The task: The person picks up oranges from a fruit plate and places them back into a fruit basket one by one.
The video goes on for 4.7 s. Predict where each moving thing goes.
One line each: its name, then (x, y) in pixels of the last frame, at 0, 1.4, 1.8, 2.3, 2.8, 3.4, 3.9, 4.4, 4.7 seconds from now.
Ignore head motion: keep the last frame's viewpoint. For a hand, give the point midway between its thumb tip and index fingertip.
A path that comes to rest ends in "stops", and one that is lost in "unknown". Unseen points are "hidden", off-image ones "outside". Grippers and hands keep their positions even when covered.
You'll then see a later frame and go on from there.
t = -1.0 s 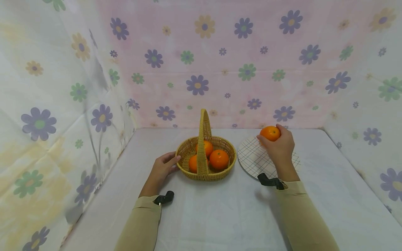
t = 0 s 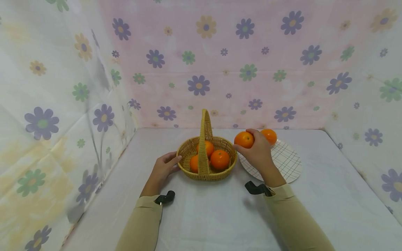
orange: (244, 141) (221, 155) (218, 159) (221, 157) (222, 155) (221, 158) stops
right hand: (236, 138) (213, 154) (208, 159) (212, 157) (215, 152) (214, 156) (214, 156) (217, 156) (221, 151)

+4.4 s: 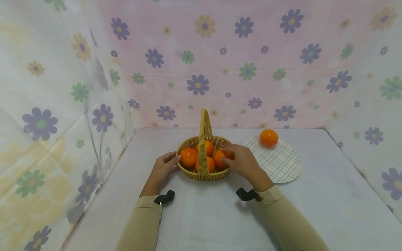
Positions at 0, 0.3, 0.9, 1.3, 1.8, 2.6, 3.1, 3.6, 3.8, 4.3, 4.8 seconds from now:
orange: (269, 138) (269, 138) (269, 138) (268, 139) (268, 140) (275, 145) (274, 146) (267, 139) (261, 137) (250, 135) (234, 137)
right hand: (217, 155) (221, 151) (244, 135) (252, 132) (262, 137) (270, 143) (270, 145) (262, 137) (258, 135) (246, 135) (230, 138)

